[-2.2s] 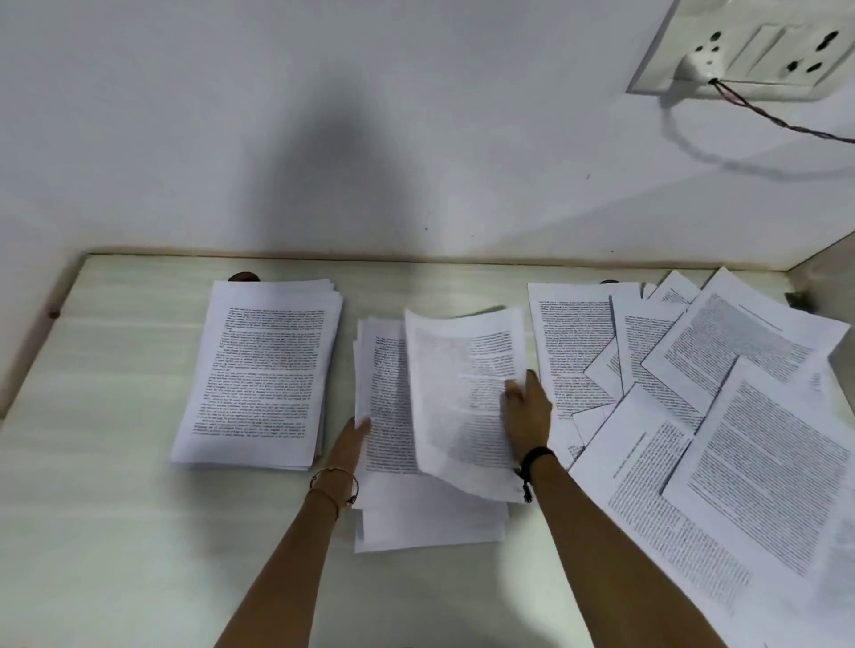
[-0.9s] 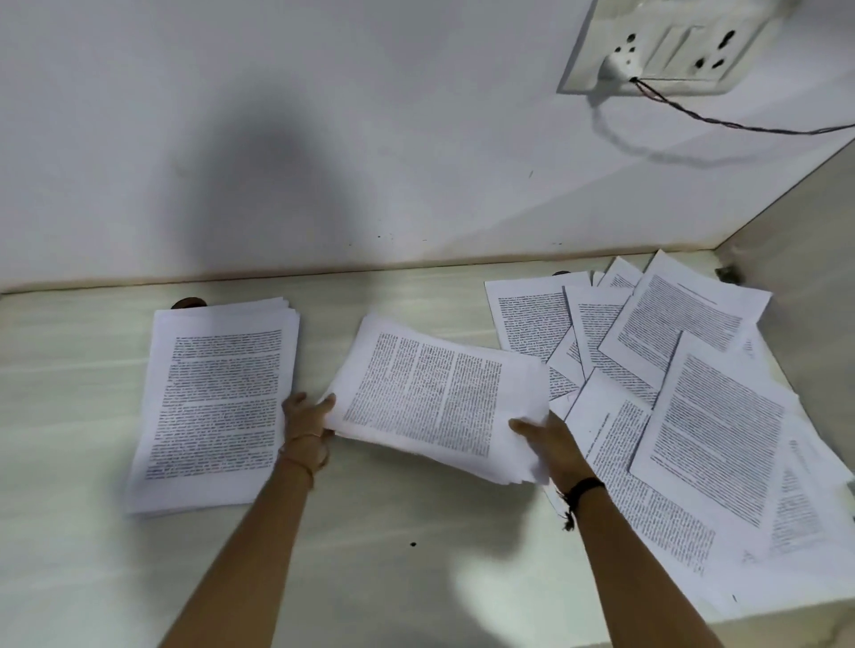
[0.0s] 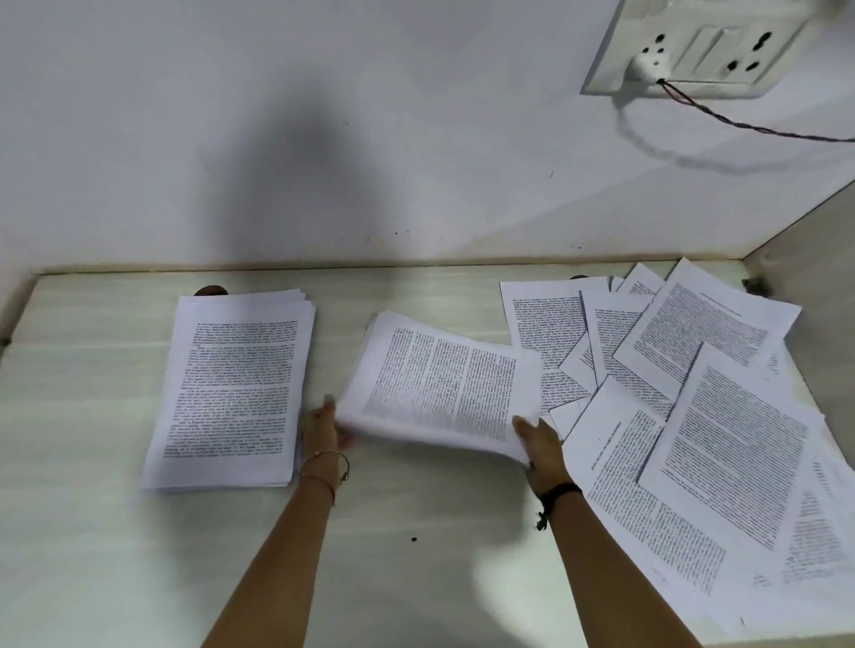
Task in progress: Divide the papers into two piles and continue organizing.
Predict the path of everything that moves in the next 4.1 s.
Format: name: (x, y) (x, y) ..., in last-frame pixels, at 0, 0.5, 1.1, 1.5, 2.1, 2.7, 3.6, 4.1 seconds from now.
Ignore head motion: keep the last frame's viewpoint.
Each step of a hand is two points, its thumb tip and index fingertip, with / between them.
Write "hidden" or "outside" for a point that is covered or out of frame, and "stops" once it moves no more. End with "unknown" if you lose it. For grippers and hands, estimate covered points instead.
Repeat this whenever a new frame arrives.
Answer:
thick stack of printed papers: (232, 390) (232, 390) (232, 390) (270, 397) (304, 384) (387, 366) stops
bundle of printed sheets: (441, 387) (406, 402) (304, 369) (236, 384) hidden hidden hidden hidden
bundle of printed sheets: (697, 470) (697, 470) (697, 470) (697, 470) (697, 470) (697, 470) (652, 465) (626, 452)
left hand: (338, 393)/(352, 412) (374, 446)/(353, 429) (237, 417)/(231, 393) (149, 420)/(150, 390) (200, 431)/(202, 398) (318, 413)/(308, 375) (596, 482)/(563, 467) (574, 440)/(562, 439)
right hand: (511, 422)/(505, 417) (483, 389)/(483, 404) (366, 396)/(360, 369) (290, 414)/(303, 396) (326, 397)/(325, 395) (431, 392)/(436, 377) (675, 460)/(728, 448) (755, 488)/(789, 480)

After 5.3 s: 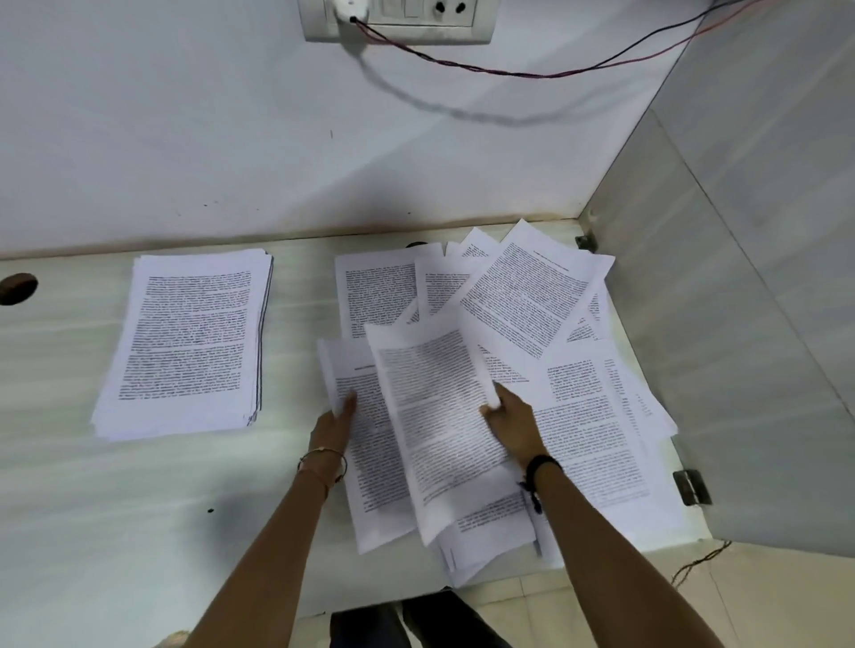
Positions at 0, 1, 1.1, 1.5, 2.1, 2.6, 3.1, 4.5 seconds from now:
bundle of printed sheets: (421, 428) (405, 418) (402, 408) (393, 379) (372, 391) (344, 435) (354, 484) (306, 548)
left hand: (362, 388)/(357, 402) (359, 398)/(349, 407) (355, 387)/(346, 397) (338, 369)/(335, 376) (311, 385)/(311, 395) (279, 423)/(273, 428) (290, 435)/(311, 455) (269, 515)/(260, 516)
right hand: (486, 408)/(480, 393) (526, 381)/(554, 379) (529, 364)/(556, 366) (546, 325)/(552, 338) (495, 342)/(514, 336) (469, 343)/(462, 341) (404, 434)/(401, 422) (402, 450)/(402, 442)

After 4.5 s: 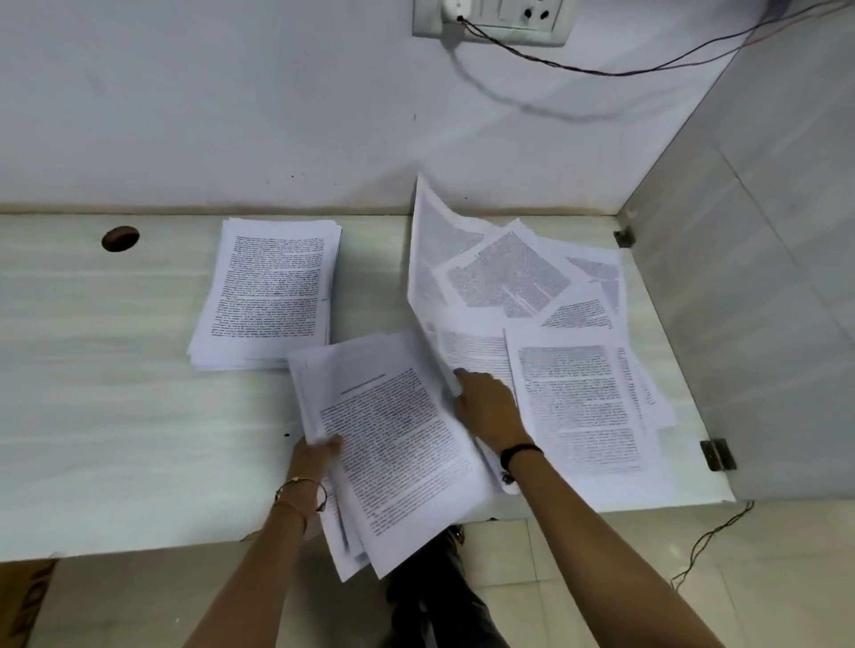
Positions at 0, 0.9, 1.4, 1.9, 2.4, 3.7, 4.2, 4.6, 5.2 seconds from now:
bundle of printed sheets: (390, 450) (431, 426) (379, 411) (400, 426) (360, 375) (400, 378) (401, 362) (392, 369) (357, 387)
left hand: (341, 439)/(329, 444) (406, 418)/(377, 404) (336, 396)/(324, 401) (356, 399)/(333, 393) (310, 382)/(298, 383) (357, 387)/(328, 384) (323, 384)/(296, 395) (308, 379)/(303, 392) (328, 401)/(307, 412)
right hand: (464, 389)/(461, 385) (450, 387)/(435, 372) (478, 349)/(482, 327) (464, 345)/(436, 310) (452, 298)/(464, 325) (444, 337)/(438, 337) (463, 368)/(461, 355) (444, 364)/(460, 368) (421, 367)/(438, 383)

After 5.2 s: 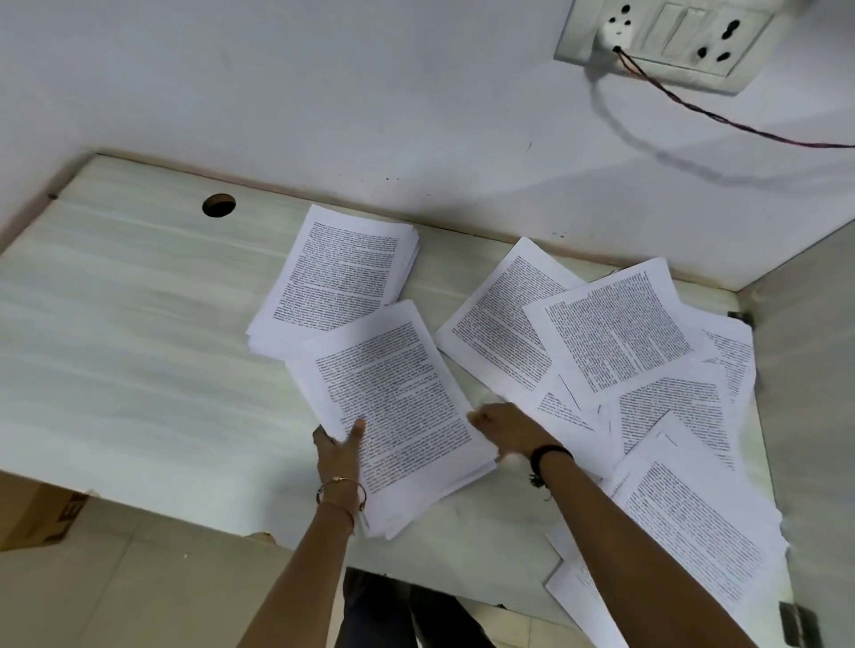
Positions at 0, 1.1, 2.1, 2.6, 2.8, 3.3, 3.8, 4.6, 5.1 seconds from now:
bundle of printed sheets: (395, 414) (404, 444) (419, 396) (448, 390) (472, 412) (480, 402) (421, 332) (337, 288) hidden
left hand: (363, 422)/(340, 424) (351, 377)/(320, 359) (369, 420)/(356, 418) (451, 453)/(452, 436) (380, 403)/(381, 406) (392, 408)/(382, 401) (377, 376)/(379, 346) (269, 315)/(263, 287) (277, 302)/(264, 276)
right hand: (466, 413)/(480, 434) (456, 372)/(468, 341) (474, 408)/(478, 394) (499, 425)/(506, 413) (541, 434)/(538, 422) (559, 405)/(568, 402) (487, 363)/(484, 353) (387, 332)/(387, 324) (384, 321)/(392, 320)

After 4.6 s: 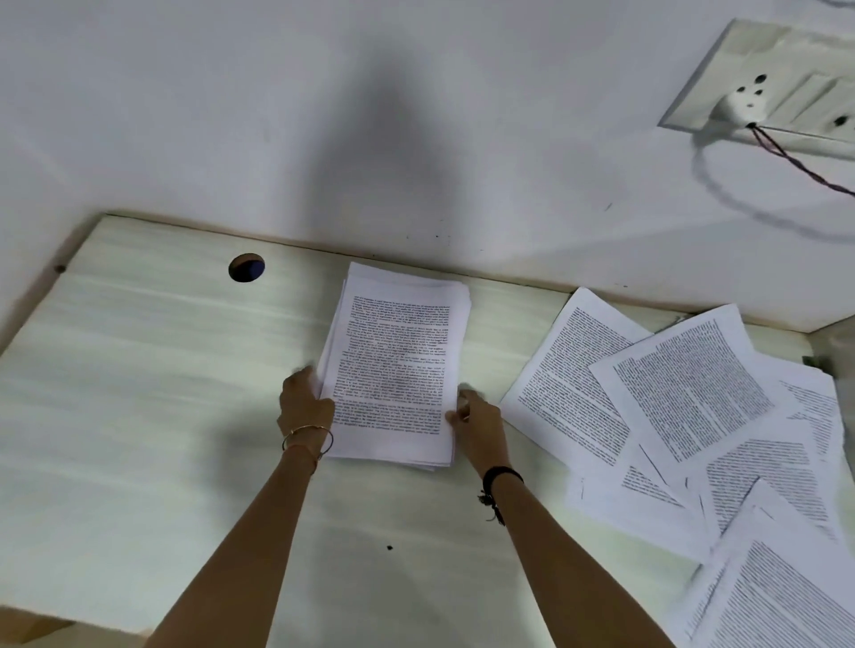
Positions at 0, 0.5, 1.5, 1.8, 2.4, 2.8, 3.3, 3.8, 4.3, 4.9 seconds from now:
loose bunch of printed sheets: (768, 588) (768, 588) (727, 637) (728, 629) (618, 456) (603, 437) (596, 430) (535, 384) (530, 375) (564, 392)
left hand: (324, 404)/(311, 369) (331, 387)/(312, 357) (718, 574)/(707, 566) (779, 620)/(730, 591) (622, 447)/(577, 439) (615, 455)/(578, 422) (604, 439)/(569, 428) (508, 403)/(485, 382) (498, 383)/(479, 378) (533, 384)/(521, 360)
right hand: (455, 413)/(452, 403) (451, 402)/(454, 395) (789, 603)/(833, 589) (795, 565)/(832, 561) (719, 476)/(716, 461) (695, 442)/(695, 422) (683, 428)/(678, 421) (686, 439)/(713, 441) (644, 435)/(657, 452) (666, 432)/(656, 426)

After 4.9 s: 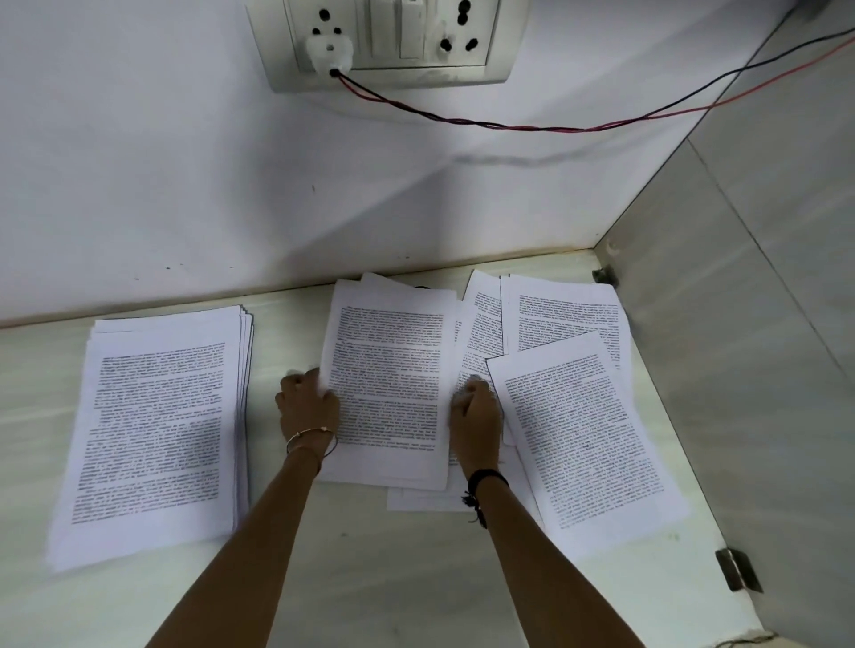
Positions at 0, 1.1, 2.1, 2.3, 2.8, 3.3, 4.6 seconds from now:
loose bunch of printed sheets: (390, 381) (537, 428) (560, 374) (539, 376) (480, 403) (480, 440) (436, 468)
left hand: (328, 395)/(315, 372) (485, 444)/(491, 433) (514, 391)/(492, 364) (505, 387)/(476, 370) (440, 403)/(420, 403) (444, 463)/(441, 497) (395, 471)/(359, 472)
right hand: (469, 396)/(461, 393) (589, 424)/(584, 434) (591, 398)/(630, 376) (571, 402)/(595, 378) (515, 410)/(540, 386) (535, 423)/(539, 407) (495, 457)/(482, 434)

